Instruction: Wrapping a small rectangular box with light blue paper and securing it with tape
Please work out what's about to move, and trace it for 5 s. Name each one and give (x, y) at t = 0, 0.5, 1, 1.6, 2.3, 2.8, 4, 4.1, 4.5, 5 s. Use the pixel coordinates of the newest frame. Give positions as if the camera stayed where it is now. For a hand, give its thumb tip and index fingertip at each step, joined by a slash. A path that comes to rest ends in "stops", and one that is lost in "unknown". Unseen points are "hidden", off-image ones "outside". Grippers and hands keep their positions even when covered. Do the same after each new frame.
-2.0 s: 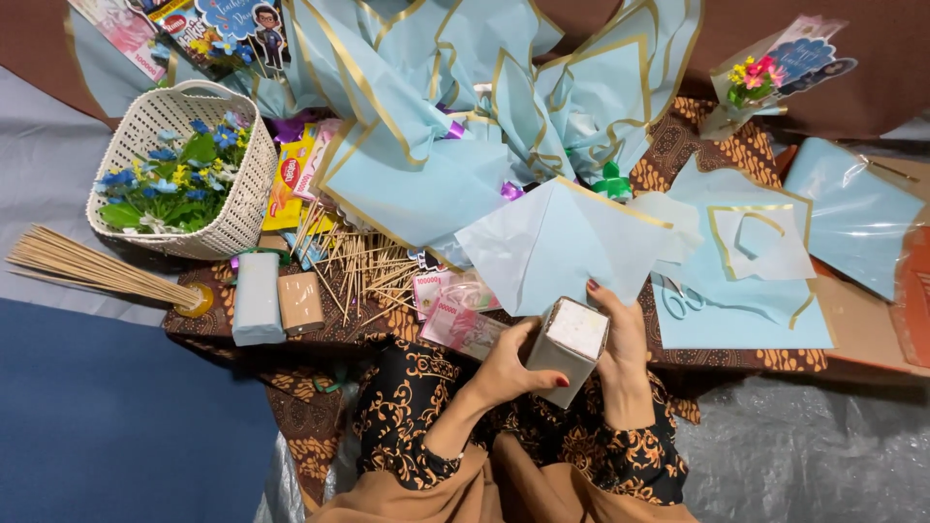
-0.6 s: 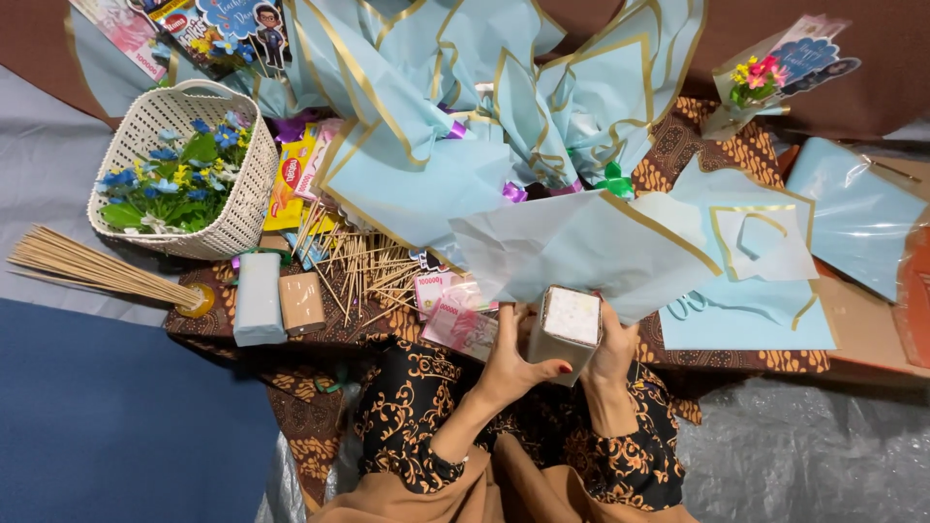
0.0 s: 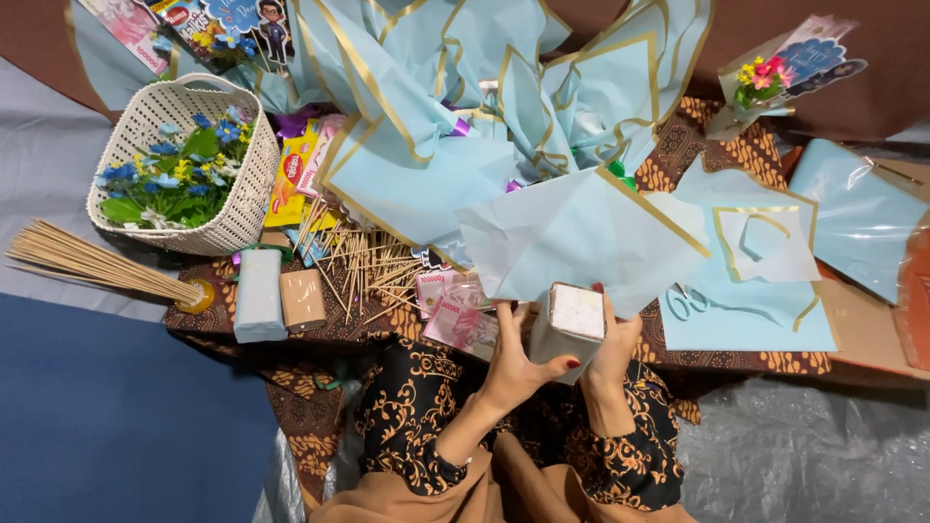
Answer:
small gray-wrapped rectangular box with white end: (567, 331) (586, 348) (574, 333) (571, 331) (569, 334) (563, 328) (569, 341) (576, 345) (584, 359) (571, 338)
folded light blue paper sheet with gold edge: (578, 241) (585, 238) (597, 244) (589, 247) (587, 246) (590, 245) (612, 257) (608, 249) (604, 238) (612, 252)
left hand: (583, 361)/(526, 289) (594, 390)/(538, 295) (585, 369)/(528, 287) (581, 363)/(529, 291) (581, 363)/(532, 296) (574, 355)/(537, 302) (578, 373)/(544, 299) (582, 381)/(548, 296) (589, 400)/(547, 291) (581, 373)/(531, 284)
right hand: (600, 303)/(601, 297) (609, 289)/(614, 296) (615, 286)/(623, 282) (607, 290)/(613, 287) (607, 286)/(607, 284) (605, 288)/(602, 284) (594, 291)/(572, 313) (594, 291)/(580, 320) (594, 281)/(588, 312) (612, 279)/(603, 297)

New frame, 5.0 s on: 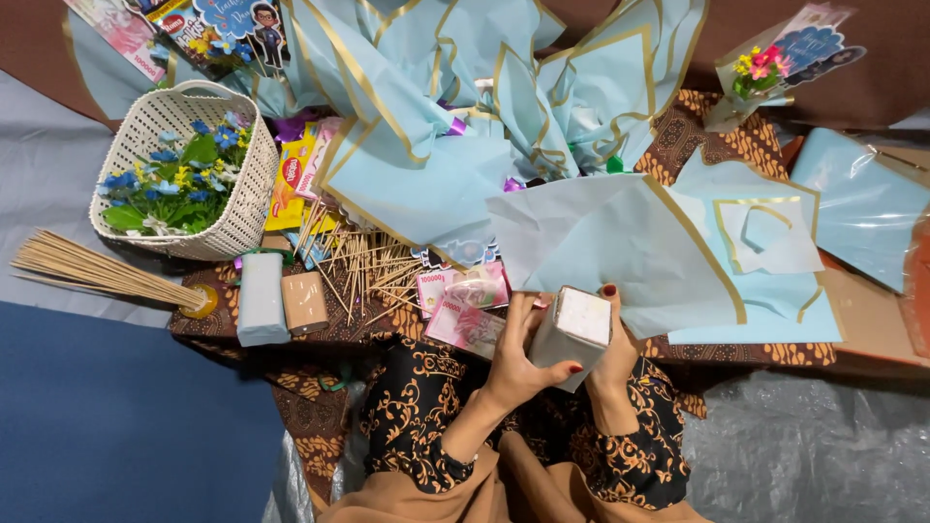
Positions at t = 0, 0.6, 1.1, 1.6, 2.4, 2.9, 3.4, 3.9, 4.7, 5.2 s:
small gray-wrapped rectangular box with white end: (571, 334) (566, 330) (566, 327) (565, 323) (546, 306) (543, 298) (541, 299) (556, 297) (554, 306) (548, 303)
folded light blue paper sheet with gold edge: (610, 247) (595, 249) (583, 244) (590, 245) (564, 233) (566, 225) (565, 227) (580, 248) (581, 236) (572, 235)
left hand: (581, 368)/(530, 281) (572, 363)/(535, 300) (576, 355)/(536, 292) (579, 353)/(528, 280) (562, 333)/(508, 272) (561, 322)/(516, 286) (559, 322)/(509, 284) (563, 329)/(519, 292) (568, 337)/(524, 298) (566, 333)/(520, 300)
right hand: (611, 274)/(602, 293) (602, 295)/(604, 285) (605, 280)/(603, 282) (614, 289)/(616, 277) (579, 288)/(583, 280) (581, 302)/(579, 300) (580, 290)/(572, 303) (595, 303)/(588, 308) (613, 298)/(606, 305) (598, 292)/(592, 296)

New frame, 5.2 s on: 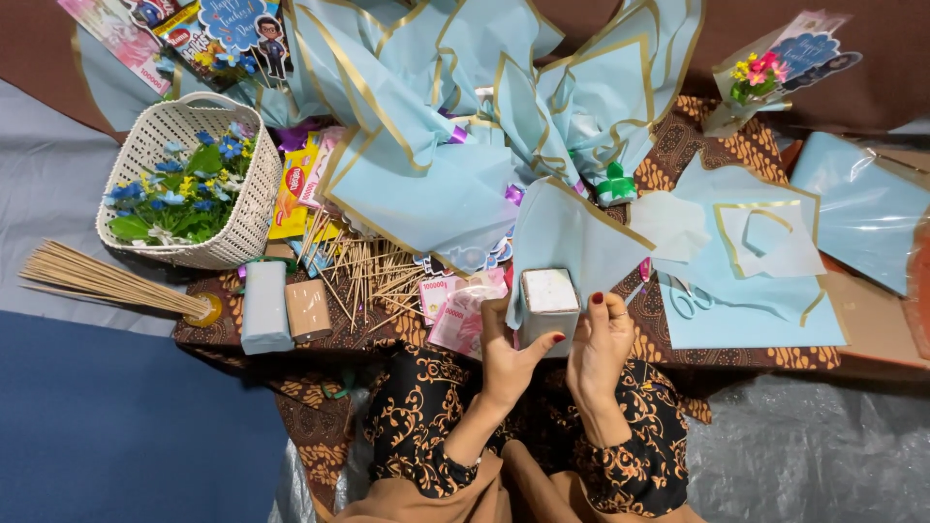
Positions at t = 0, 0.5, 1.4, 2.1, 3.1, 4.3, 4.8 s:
folded light blue paper sheet with gold edge: (570, 240) (561, 236) (546, 237) (559, 233) (566, 234) (578, 230) (558, 230)
left hand: (566, 338)/(520, 305) (567, 331)/(519, 299) (556, 331)/(511, 294) (561, 331)/(507, 277) (548, 324)/(517, 287) (522, 300)/(518, 281) (523, 300)/(514, 284)
right hand: (597, 296)/(591, 300) (584, 295)/(589, 291) (574, 297)/(577, 299) (591, 289)/(594, 282) (558, 315)/(569, 288) (587, 302)/(582, 278) (586, 304)/(588, 272)

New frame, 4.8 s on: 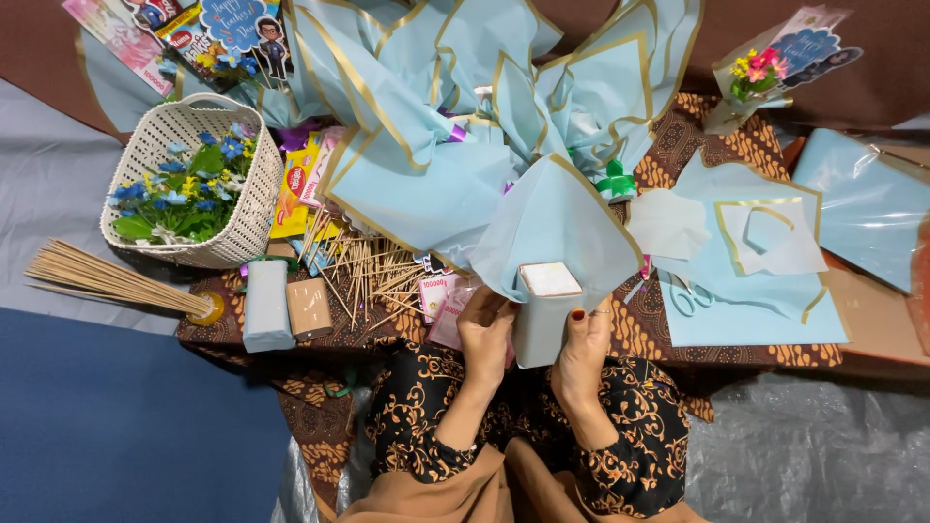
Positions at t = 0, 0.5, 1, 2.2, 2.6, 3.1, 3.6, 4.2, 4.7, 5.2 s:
small gray-wrapped rectangular box with white end: (546, 311) (535, 313) (529, 314) (529, 314) (528, 313) (530, 312) (523, 310) (522, 312) (531, 316) (534, 321)
folded light blue paper sheet with gold edge: (555, 228) (537, 230) (523, 232) (524, 233) (527, 232) (534, 229) (513, 227) (524, 233) (534, 233) (538, 237)
left hand: (521, 298)/(512, 282) (502, 291)/(498, 301) (494, 293)/(493, 303) (491, 295)/(496, 305) (489, 291)/(491, 301) (492, 293)/(492, 284) (489, 298)/(495, 293) (485, 297)/(489, 301) (498, 296)/(504, 288) (502, 299)/(511, 302)
right hand: (583, 301)/(585, 269) (567, 306)/(575, 271) (559, 308)/(558, 291) (558, 305)/(561, 289) (560, 298)/(559, 273) (555, 300)/(570, 268) (552, 312)/(554, 297) (553, 313)/(564, 288) (560, 300)/(555, 308) (570, 295)/(557, 312)

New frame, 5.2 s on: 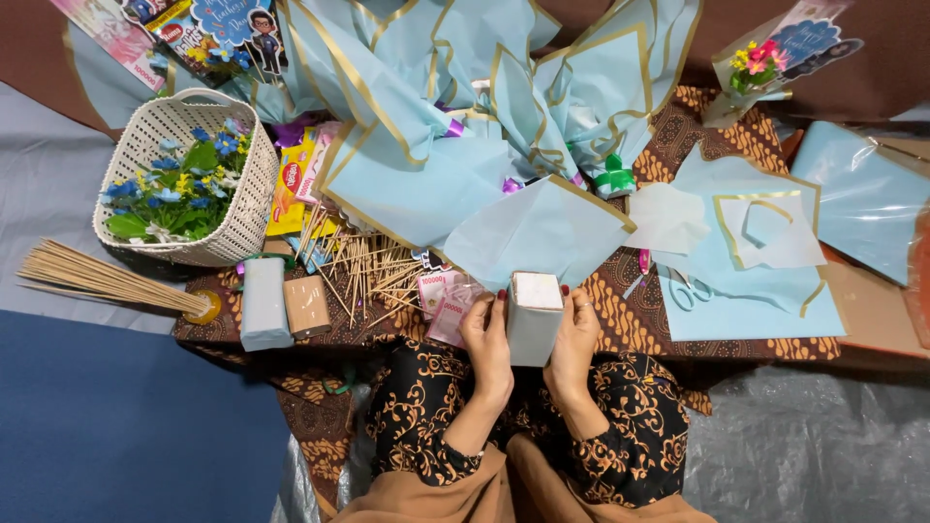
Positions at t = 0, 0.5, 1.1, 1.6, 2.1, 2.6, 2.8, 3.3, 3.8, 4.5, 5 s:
right hand: (570, 291)/(557, 308) (570, 288)/(558, 309) (563, 289)/(562, 300) (568, 294)/(583, 291) (575, 303)/(578, 295) (572, 293)/(567, 297) (576, 291)/(566, 298) (574, 289)/(565, 290) (560, 289)/(557, 297) stops

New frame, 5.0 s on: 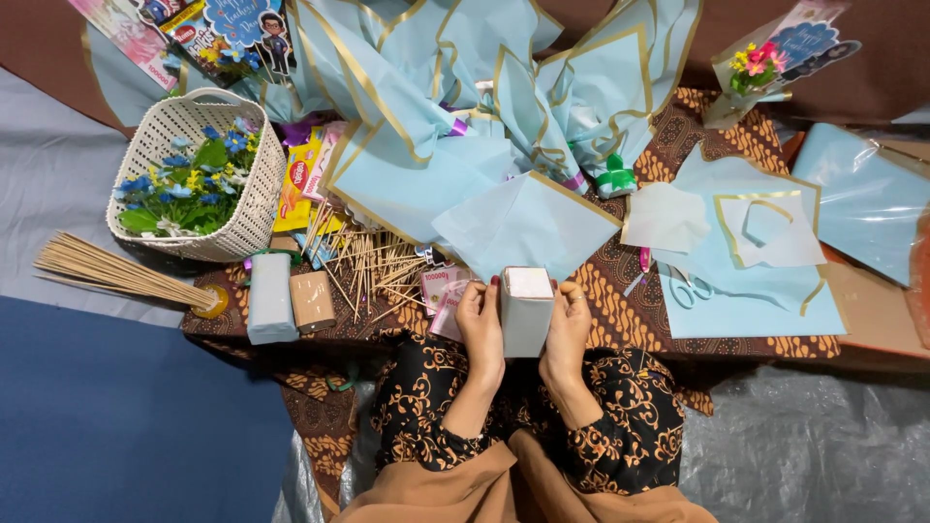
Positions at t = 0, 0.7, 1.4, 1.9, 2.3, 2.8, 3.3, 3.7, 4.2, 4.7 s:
small gray-wrapped rectangular box with white end: (526, 311) (525, 307) (521, 309) (570, 357) (604, 299) (616, 296) stops
folded light blue paper sheet with gold edge: (523, 227) (519, 226) (500, 224) (500, 227) (502, 229) (524, 235) (535, 227) stops
left hand: (494, 280)/(498, 298) (493, 275)/(494, 296) (475, 270)/(478, 291) (471, 277)/(473, 291) (469, 280)/(471, 289) (483, 277)/(487, 285) (499, 262)/(499, 282) (500, 271)/(499, 296) (503, 278)/(501, 298) (502, 284)/(500, 296)
right hand: (554, 285)/(554, 295) (553, 288)/(547, 292) (515, 319)/(561, 261) (597, 365)/(532, 327) (587, 295)/(634, 274) (633, 287)/(623, 272) (545, 303)/(547, 299) (513, 308)/(509, 293) (502, 299)/(505, 294) (505, 305)/(504, 299)

